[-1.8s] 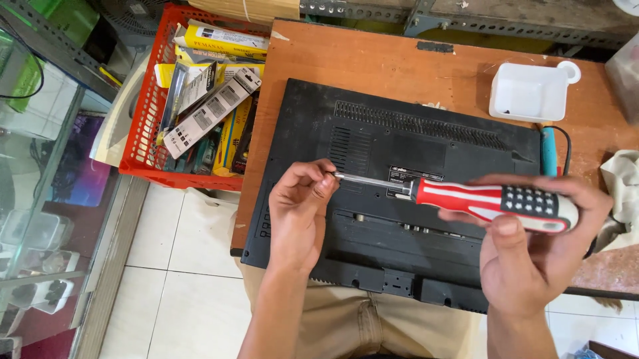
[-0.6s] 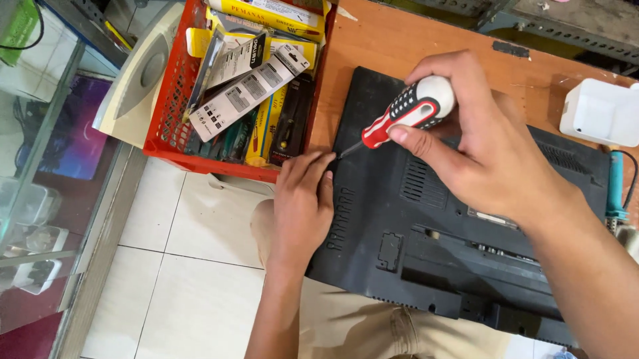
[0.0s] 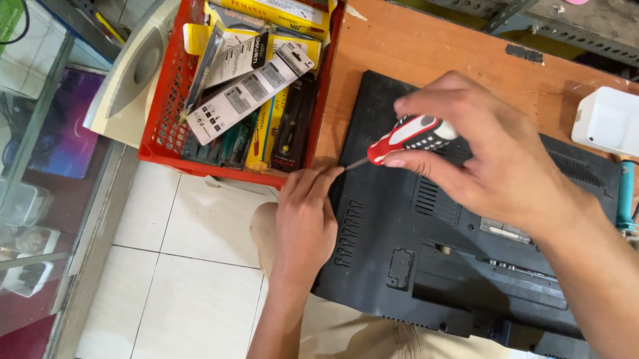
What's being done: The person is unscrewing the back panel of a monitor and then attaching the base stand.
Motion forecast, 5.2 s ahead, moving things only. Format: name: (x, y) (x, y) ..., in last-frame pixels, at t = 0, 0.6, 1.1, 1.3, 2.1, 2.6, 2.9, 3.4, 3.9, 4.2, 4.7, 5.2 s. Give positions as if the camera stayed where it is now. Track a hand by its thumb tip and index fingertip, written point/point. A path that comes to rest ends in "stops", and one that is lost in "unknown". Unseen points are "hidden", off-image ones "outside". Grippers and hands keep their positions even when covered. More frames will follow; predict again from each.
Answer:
stars-and-stripes screwdriver: (399, 142) (393, 152) (398, 148) (387, 156) (380, 158) (384, 150) (386, 142) (402, 145) (385, 160) (392, 146) (384, 148) (384, 150)
right hand: (397, 163)/(405, 107) (392, 173)/(411, 122) (387, 156)/(430, 120) (387, 165)/(400, 139) (388, 164)/(374, 127) (369, 166)/(394, 117) (383, 152)/(397, 113) (374, 162)/(398, 130) (400, 154)/(385, 127) (410, 149)/(387, 107) (387, 151)/(379, 122) (368, 168)/(365, 133)

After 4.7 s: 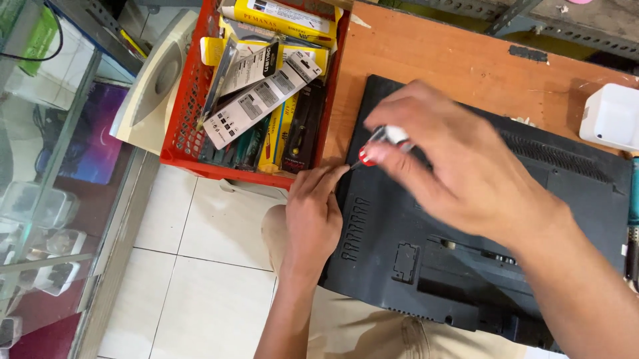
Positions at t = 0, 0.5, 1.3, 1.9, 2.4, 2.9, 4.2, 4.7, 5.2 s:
stars-and-stripes screwdriver: (377, 145) (377, 147) (391, 134) (555, 304) outside outside outside outside outside
black monitor: (487, 219) (487, 219) (487, 219) (487, 219) (485, 218) (461, 202) (407, 166) (403, 166) (466, 174)
left hand: (323, 191)/(345, 163) (323, 194)/(346, 163) (321, 193)/(344, 163) (331, 183)/(336, 168) (352, 280)/(312, 250) (325, 276)/(295, 262) (370, 243)/(361, 217) (370, 244)/(359, 215) outside
right hand: (380, 147)/(372, 120) (364, 164)/(360, 131) (370, 144)/(391, 105) unknown

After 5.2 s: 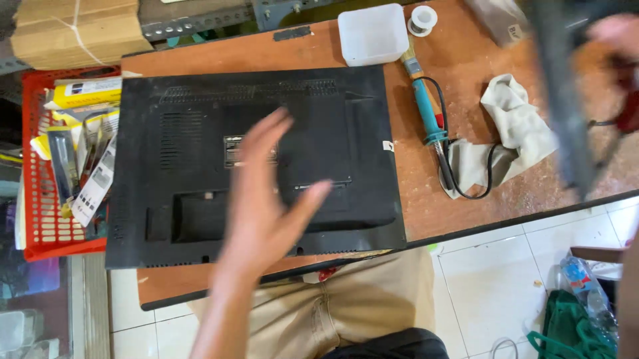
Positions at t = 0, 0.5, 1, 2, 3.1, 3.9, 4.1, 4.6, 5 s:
stars-and-stripes screwdriver: (518, 109) (390, 130) (409, 205) (310, 130) (318, 146) (321, 152) (328, 158) (366, 116) (356, 128)
black monitor base stand: (481, 105) (344, 146) (362, 127) (219, 133) (237, 149) (238, 142) (252, 144) (234, 140) (244, 158)
left hand: (319, 188)/(283, 132) (333, 143)/(293, 84) (290, 150)/(263, 99) (217, 116)/(246, 134) (231, 145)/(245, 108) (247, 135)/(282, 120) (250, 136)/(283, 122) (265, 149)/(289, 137) (255, 162)/(279, 148)

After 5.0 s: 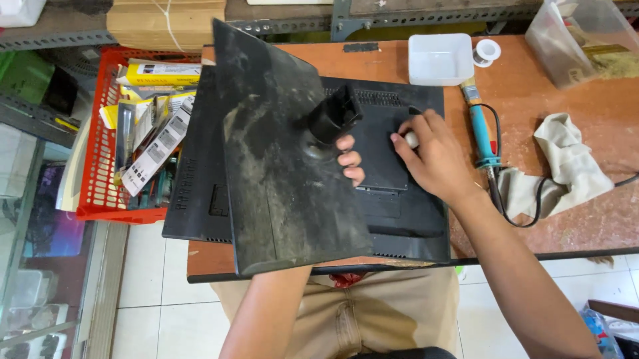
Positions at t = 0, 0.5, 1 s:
stars-and-stripes screwdriver: (412, 141) (443, 132) (482, 183)
black monitor base stand: (292, 155) (309, 157) (347, 164)
left hand: (298, 161)/(321, 152) (297, 168)/(319, 158) (317, 155)/(343, 141)
right hand: (393, 135)/(403, 133) (424, 120)/(437, 111) (460, 86)/(441, 146)

